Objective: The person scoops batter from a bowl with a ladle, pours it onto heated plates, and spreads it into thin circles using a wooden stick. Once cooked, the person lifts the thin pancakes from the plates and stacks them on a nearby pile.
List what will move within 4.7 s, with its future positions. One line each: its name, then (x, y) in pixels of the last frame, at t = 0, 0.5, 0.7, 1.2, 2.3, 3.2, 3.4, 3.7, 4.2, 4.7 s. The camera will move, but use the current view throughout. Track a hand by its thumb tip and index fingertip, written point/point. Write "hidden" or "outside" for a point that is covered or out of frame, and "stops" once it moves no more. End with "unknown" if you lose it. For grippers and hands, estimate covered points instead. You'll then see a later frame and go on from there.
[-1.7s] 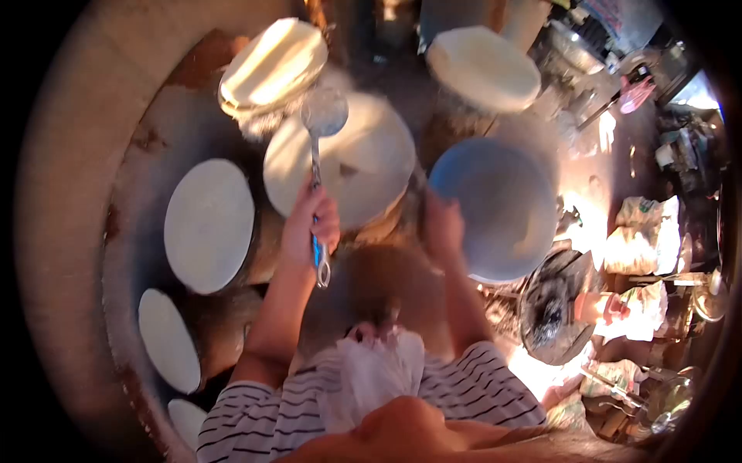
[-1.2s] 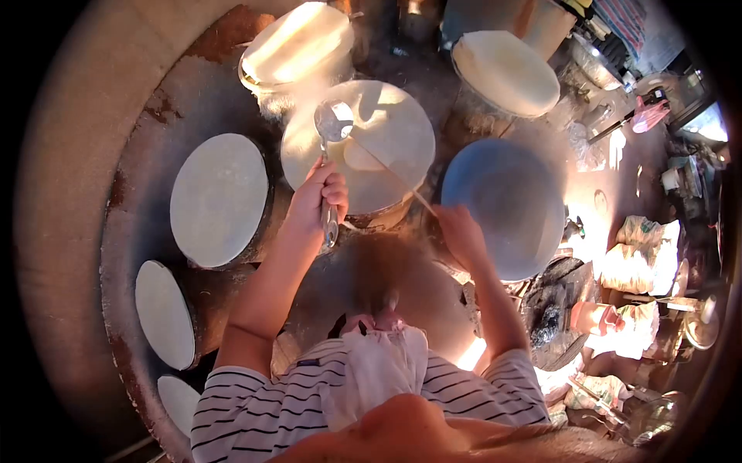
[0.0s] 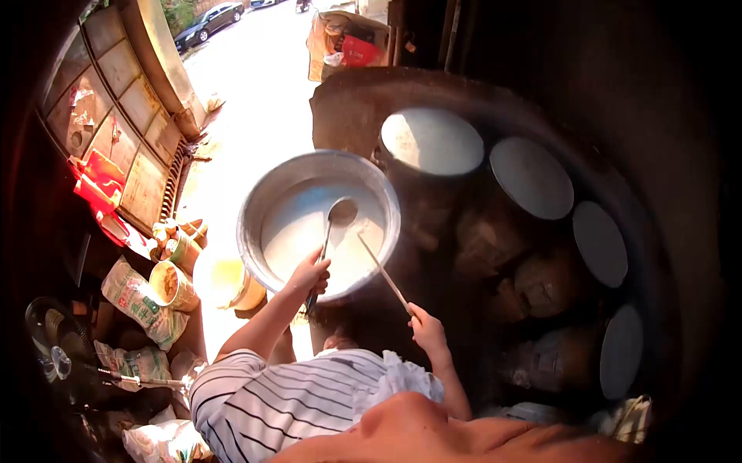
metal ladle: (326, 245) (299, 243) (322, 246) (271, 162) (190, 81) outside outside outside outside outside
long flat wooden stick: (386, 275) (339, 234) (339, 260) (324, 179) (287, 67) outside outside outside outside outside
left hand: (332, 263)/(330, 247) (302, 253)/(306, 246) (325, 250)/(322, 247) (267, 172)/(254, 190) (187, 96)/(182, 105) outside outside outside outside outside
right hand: (417, 313)/(415, 300) (364, 262)/(365, 260) (354, 274)/(354, 273) (350, 226)/(343, 219) (301, 114)/(291, 104) outside outside outside outside outside

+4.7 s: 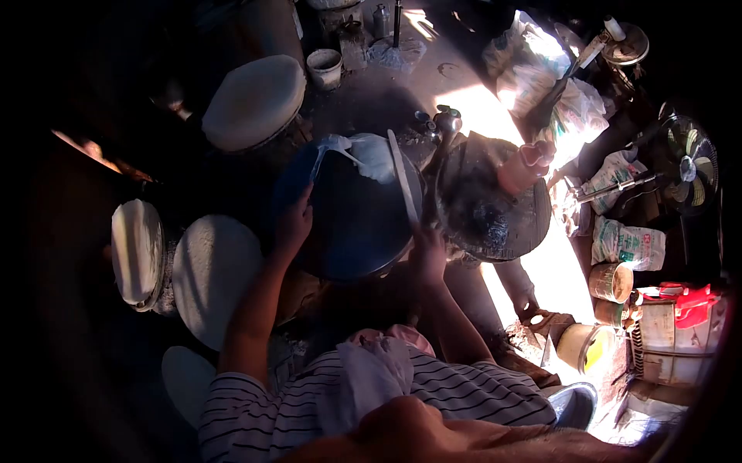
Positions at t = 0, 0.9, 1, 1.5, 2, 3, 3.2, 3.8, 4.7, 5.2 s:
metal ladle: (313, 179) (270, 238) (271, 239) (318, 264) (340, 268) (346, 319) (365, 310) (287, 352) (303, 377) (351, 308)
long flat wooden stick: (403, 182) (343, 179) (376, 158) (356, 144) (320, 163) (347, 197) (380, 214) (295, 273) (392, 258) (407, 236)
left hand: (310, 206)/(309, 182) (282, 250)/(269, 232) (285, 250)/(270, 233) (342, 276)/(314, 266) (373, 290)/(346, 280) (381, 327)/(353, 320) (390, 320)/(362, 312) (309, 381)/(287, 356) (328, 400)/(301, 374) (390, 328)/(347, 307)
right hand: (412, 243)/(407, 220) (396, 217)/(387, 208) (407, 203)/(397, 194) (395, 168)/(381, 163) (375, 166)/(362, 168) (404, 173)/(390, 176) (422, 178)/(407, 182) (339, 299)/(335, 287) (426, 302)/(419, 288) (448, 254)/(437, 248)

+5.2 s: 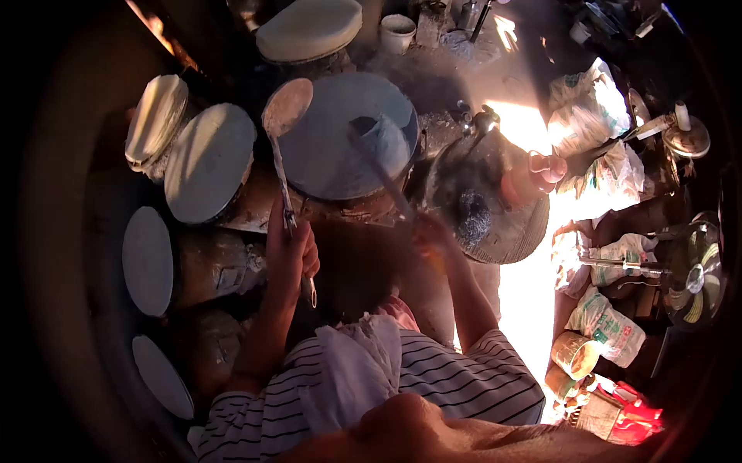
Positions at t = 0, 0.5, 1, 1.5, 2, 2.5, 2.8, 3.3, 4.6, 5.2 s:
metal ladle: (284, 188) (324, 162) (361, 141) (322, 146) (327, 146) (347, 161) (263, 401) (386, 455) hidden hidden
long flat wooden stick: (385, 179) (409, 136) (400, 131) (397, 109) (407, 139) (331, 234) (287, 292) (266, 454) outside (193, 456)
left hand: (307, 221)/(285, 190) (357, 184)/(330, 159) (375, 148)/(361, 131) (322, 140)/(323, 145) (329, 140)/(326, 144) (342, 176)/(346, 199) (317, 446)/(326, 449) outside outside outside
right hand: (415, 214)/(409, 205) (446, 171)/(438, 163) (425, 159)/(420, 145) (430, 161)/(422, 146) (426, 201)/(422, 187) (430, 161)/(427, 153) (350, 273)/(336, 269) (282, 432)/(275, 431) (183, 459)/(181, 459) (187, 438)/(182, 435)

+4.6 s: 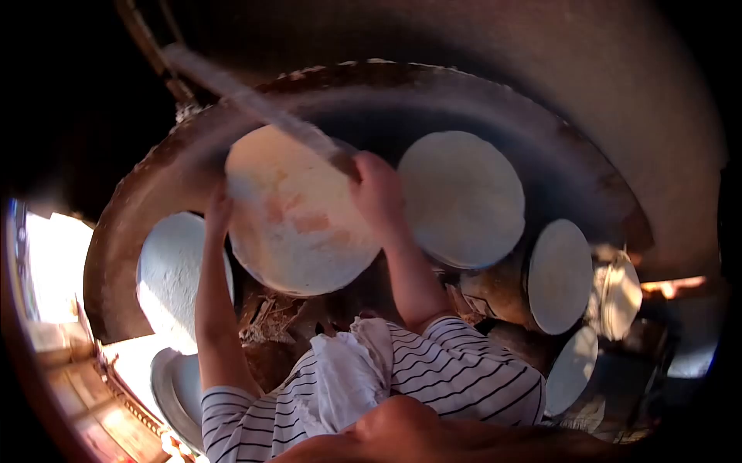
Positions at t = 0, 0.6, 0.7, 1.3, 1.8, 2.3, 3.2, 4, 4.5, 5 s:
long flat wooden stick: (264, 112) (330, 150) (325, 207) (232, 220) (143, 227) (128, 209) (160, 283) (181, 319) (197, 338) (293, 231)
thin pale pancake: (176, 278) (176, 278) (176, 278) (182, 289) (195, 281) (180, 286) (185, 301) (179, 296) stops
left hand: (229, 199)/(226, 184) (241, 274)/(232, 257) (240, 315)/(229, 298) (168, 339)/(153, 332) (137, 279)/(133, 273) (124, 288)/(125, 287) (161, 347)/(163, 345) (189, 393)/(182, 386) (189, 402)/(182, 394) (219, 308)/(209, 293)
right hand: (357, 170)/(360, 168) (379, 189)/(383, 175) (361, 221)/(360, 202) (278, 256)/(282, 239) (185, 225)/(186, 217) (176, 221)/(174, 211) (209, 294)/(200, 280) (230, 340)/(218, 328) (252, 363)/(240, 352) (336, 295)/(344, 282)

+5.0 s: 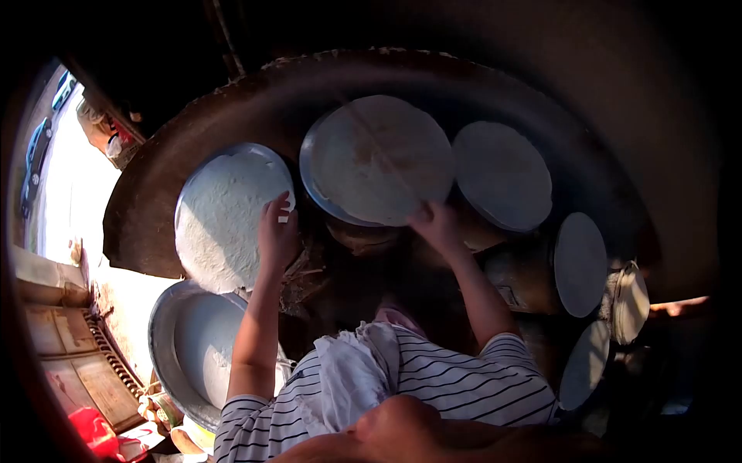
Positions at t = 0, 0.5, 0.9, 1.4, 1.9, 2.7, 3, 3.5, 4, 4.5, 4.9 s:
long flat wooden stick: (380, 153) (470, 70) (537, 125) (529, 112) (557, 165) (681, 276) (669, 349) (645, 335) (558, 243) (390, 229) (287, 147)
thin pancake with brown patches: (383, 160) (418, 169) (490, 186) (494, 181) (522, 174) (636, 267) (653, 304) (628, 302) stops
thin pale pancake: (232, 220) (232, 220) (232, 220) (232, 220) (232, 220) (232, 220) (232, 220) (232, 220) (232, 220) (232, 220) (213, 231)
thin pale pancake: (502, 176) (502, 176) (505, 178) (510, 182) (515, 187) hidden hidden hidden hidden hidden hidden
left hand: (290, 210)/(283, 194) (386, 104)/(384, 89) (486, 120)/(482, 119) (494, 124)/(489, 123) (499, 134)/(497, 127) (672, 251)/(671, 248) (652, 300)/(655, 303) (623, 307)/(633, 305) (646, 379)/(654, 373) (281, 280)/(266, 263) (237, 262)/(233, 257)
right hand: (407, 216)/(414, 207) (502, 146)/(502, 146) (548, 172)/(551, 171) (549, 167)/(550, 165) (572, 197)/(577, 189) (660, 312)/(660, 314) (649, 347)/(650, 346) (628, 347)/(629, 343) (566, 296)/(563, 293) (440, 271)/(435, 270) (327, 203)/(329, 204)

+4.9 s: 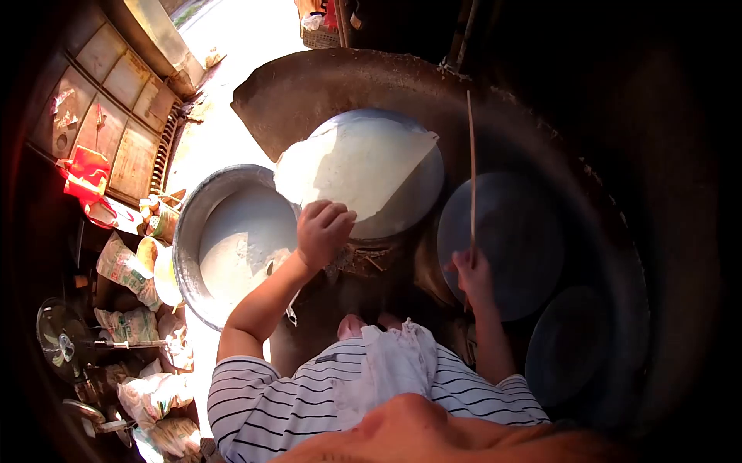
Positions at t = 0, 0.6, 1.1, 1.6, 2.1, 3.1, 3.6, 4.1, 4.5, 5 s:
long flat wooden stick: (473, 179) (429, 170) outside outside outside hidden hidden outside outside (501, 438)
thin pale pancake: (354, 174) (381, 222) (532, 450) (522, 449) (526, 453) outside outside outside stops
thin pale pancake: (540, 459) (540, 459) (540, 459) hidden hidden outside hidden hidden hidden hidden
left hand: (352, 223)/(354, 218) (382, 157)/(381, 137) (579, 416)/(579, 413) (573, 440)/(575, 437) (573, 448)/(574, 445) outside unknown
right hand: (458, 252)/(456, 253) (455, 278)/(463, 276) outside outside outside outside unknown

